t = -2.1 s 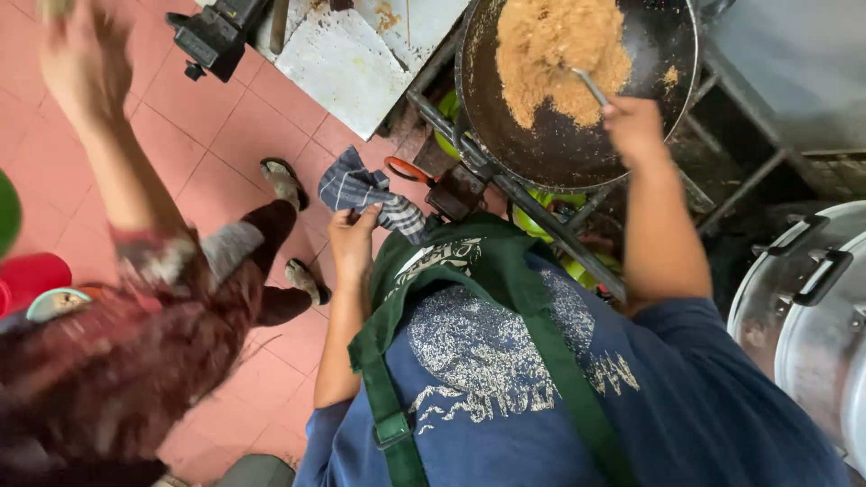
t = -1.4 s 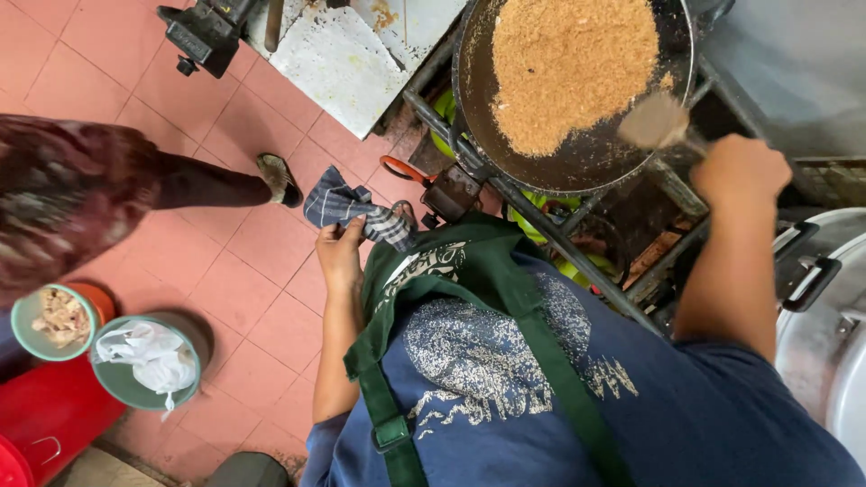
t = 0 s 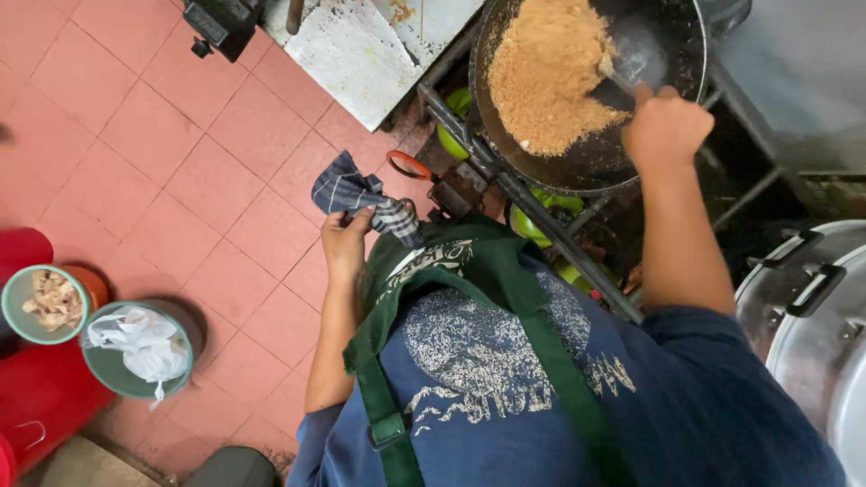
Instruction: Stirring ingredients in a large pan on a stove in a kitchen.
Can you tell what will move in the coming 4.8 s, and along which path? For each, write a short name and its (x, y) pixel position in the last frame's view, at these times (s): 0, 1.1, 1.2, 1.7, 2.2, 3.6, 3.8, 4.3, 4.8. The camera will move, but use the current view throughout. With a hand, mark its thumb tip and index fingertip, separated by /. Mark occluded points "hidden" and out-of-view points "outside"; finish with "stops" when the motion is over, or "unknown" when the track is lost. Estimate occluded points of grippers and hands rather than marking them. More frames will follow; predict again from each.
blue checkered cloth: (359, 198) (356, 197) (358, 197) (356, 193) (355, 190) (358, 188) (358, 189) (373, 183) (418, 172)
all-metal spatula: (613, 76) (530, 103) (555, 70) (591, 144) (626, 68) (567, 136) (633, 132) (602, 177) (609, 191)
left hand: (365, 211)/(364, 211) (370, 205)/(362, 204) (371, 208)/(362, 207) (365, 199)/(357, 201) (358, 201)/(358, 199) (366, 198)/(358, 202) (368, 196)/(359, 203) (383, 191)/(374, 196) (421, 197)/(418, 183)
right hand: (648, 116)/(646, 86) (545, 140)/(547, 138) (566, 110)/(562, 106) (615, 180)/(624, 179) (667, 107)/(675, 82) (591, 192)/(595, 171) (641, 187)/(650, 170) (611, 244)/(621, 213) (509, 227)/(515, 243)

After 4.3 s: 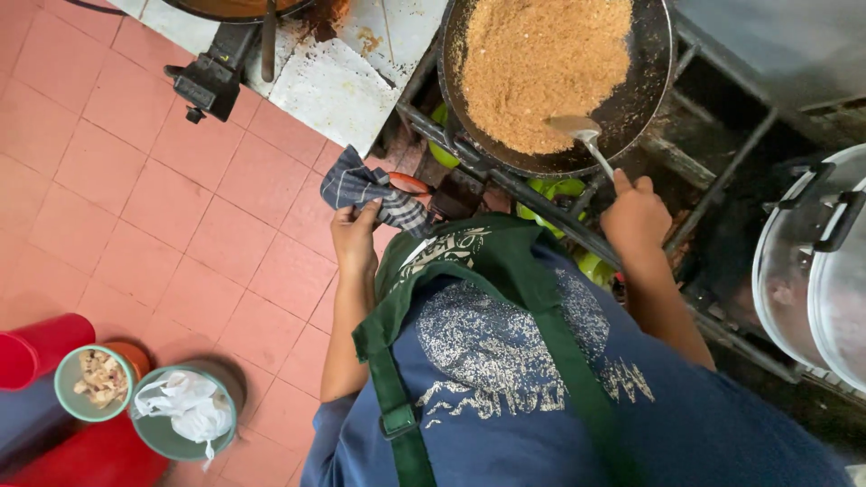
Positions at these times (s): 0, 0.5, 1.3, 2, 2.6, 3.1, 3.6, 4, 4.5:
blue checkered cloth: (368, 191) (408, 172) (405, 176) (389, 194) (391, 196) (393, 187) (392, 189) (388, 192) (384, 192)
all-metal spatula: (591, 142) (596, 149) (599, 146) outside outside (660, 30) (605, 68) (540, 82) (678, 53)
left hand: (379, 196)/(371, 204) (416, 195)/(411, 182) (409, 192)/(404, 185) (394, 205)/(392, 204) (400, 210)/(397, 207) (403, 203)/(399, 200) (404, 202)/(395, 197) (402, 200)/(393, 197) (391, 204)/(389, 200)
right hand: (616, 207)/(619, 174) (506, 206)/(516, 221) (618, 205)/(642, 179) (657, 21)/(647, 7) outside (727, 41)/(732, 36) (673, 72)/(659, 71) (574, 117)/(563, 106) (712, 83)/(707, 73)

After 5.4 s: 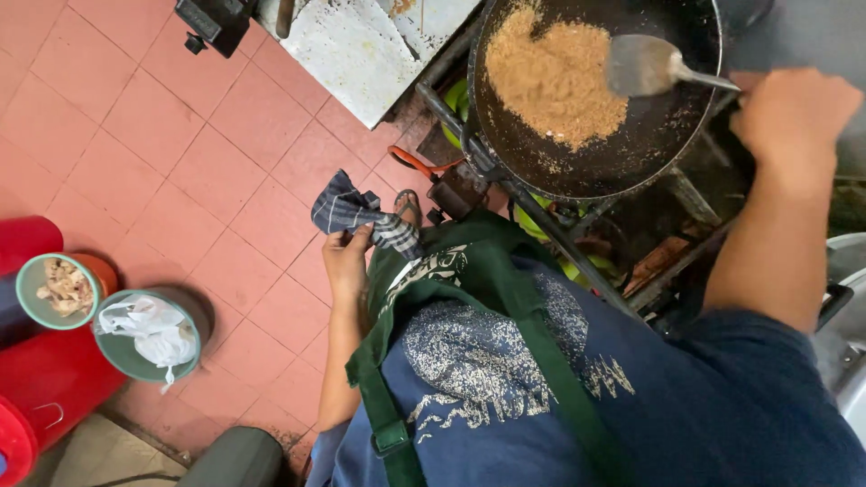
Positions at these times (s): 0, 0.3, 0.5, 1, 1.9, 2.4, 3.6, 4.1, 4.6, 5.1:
all-metal spatula: (681, 73) (615, 119) (622, 83) (568, 134) (644, 161) (671, 52) (660, 98) (597, 137) (581, 72) (631, 90)
right hand: (753, 112)/(746, 87) (641, 144)/(639, 131) (660, 125)/(657, 91) (605, 163)/(595, 148) (698, 179)/(691, 175) (727, 88)/(723, 78) (710, 136)/(707, 102) (659, 170)/(648, 153) (600, 116)/(597, 98) (658, 121)/(651, 106)

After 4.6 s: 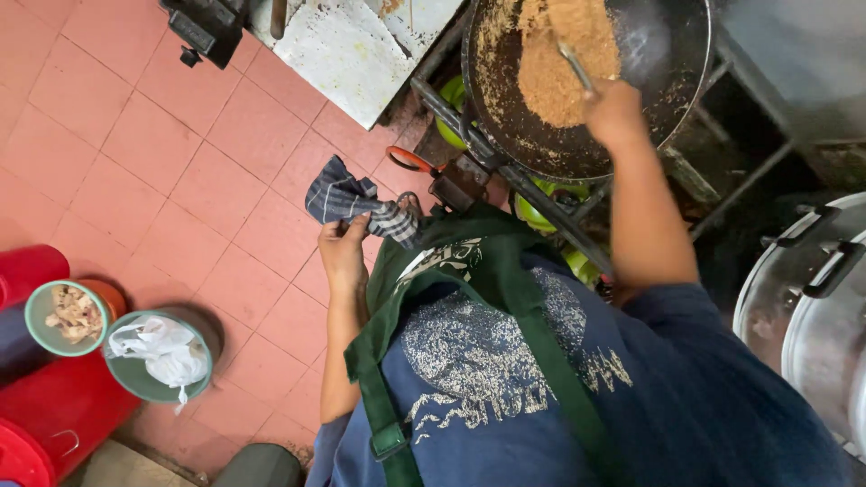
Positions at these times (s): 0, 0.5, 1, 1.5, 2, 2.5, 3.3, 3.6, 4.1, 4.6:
blue checkered cloth: (355, 202) (352, 209) (350, 219) (330, 213) (325, 210) (303, 224) (262, 227) (267, 215) (283, 209) (289, 204)
all-metal spatula: (567, 55) (620, 72) (594, 102) (704, 64) (728, 149) (721, 209) stops
spatula with wooden handle: (279, 16) (279, 16) (279, 16) (279, 16) (279, 16) (622, 18) (566, 5) (536, 70) (541, 60) (556, 51)
left hand: (360, 218)/(359, 213) (357, 223)/(355, 219) (353, 230)/(352, 229) (330, 224)/(327, 226) (323, 218)/(320, 217) (307, 233)/(307, 243) (275, 231)/(262, 238) (281, 216)/(263, 223) (288, 216)/(286, 221) (291, 212)/(288, 220)
right hand: (589, 99)/(586, 81) (650, 101)/(643, 86) (634, 163)/(627, 126) (717, 93)/(719, 78) (693, 167)/(716, 135) (624, 103)/(629, 57) (542, 74)/(564, 46) (540, 156)/(548, 129) (535, 136)/(550, 102) (546, 119)/(564, 86)

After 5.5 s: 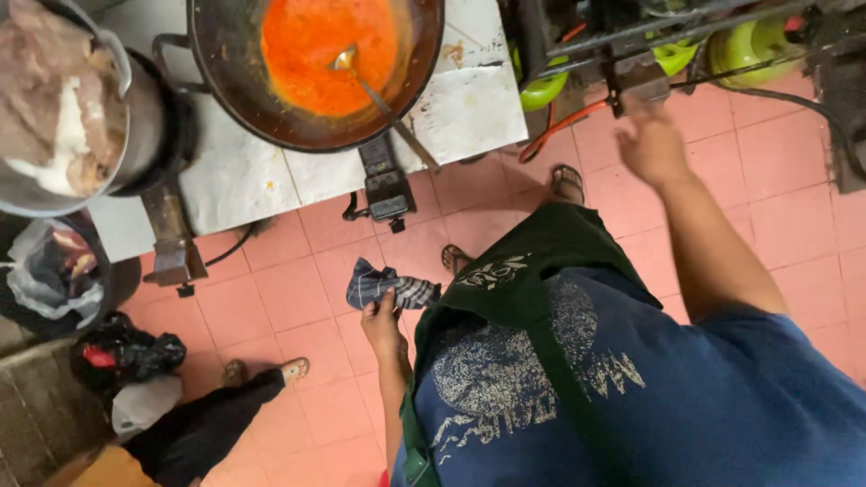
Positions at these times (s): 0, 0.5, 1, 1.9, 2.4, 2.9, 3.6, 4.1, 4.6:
blue checkered cloth: (387, 288) (414, 274) (430, 286) (477, 277) (474, 289) (474, 289) (474, 286) (472, 280) (476, 276)
all-metal spatula: outside outside outside outside (579, 24) outside outside outside outside
left hand: (391, 288)/(389, 296) (409, 284)/(412, 283) (426, 292)/(430, 294) (480, 279)/(485, 280) (476, 291)/(482, 293) (474, 291)/(480, 292) (475, 290)/(477, 288) (476, 284)/(480, 285) (481, 279)/(483, 280)
right hand: (620, 134)/(624, 101) (706, 15)/(710, 2) unknown

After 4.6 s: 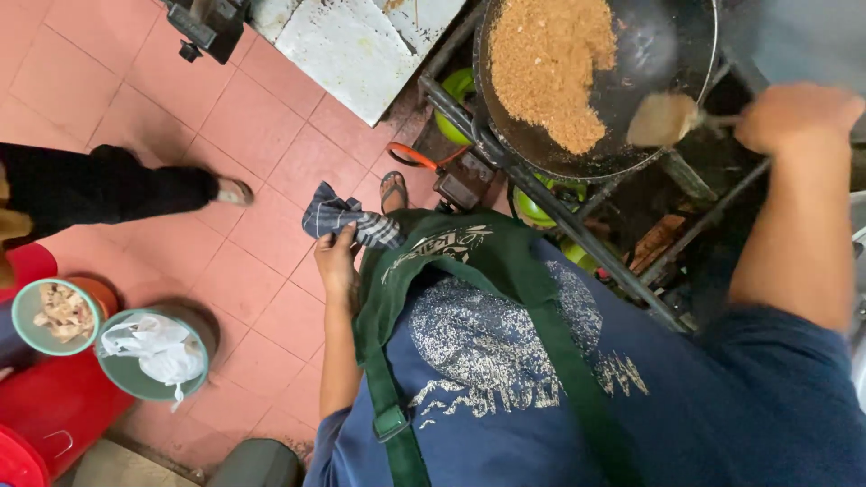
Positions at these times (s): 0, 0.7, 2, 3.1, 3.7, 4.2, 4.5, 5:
all-metal spatula: (700, 120) (539, 117) (634, 58) (601, 81) (573, 127) (686, 103) (637, 39) outside
right hand: (750, 125)/(760, 122) (590, 156)/(575, 150) (673, 103)/(675, 92) (628, 109)/(627, 100) (620, 158)/(615, 148) (712, 133)/(738, 139) (690, 74)/(687, 58) outside

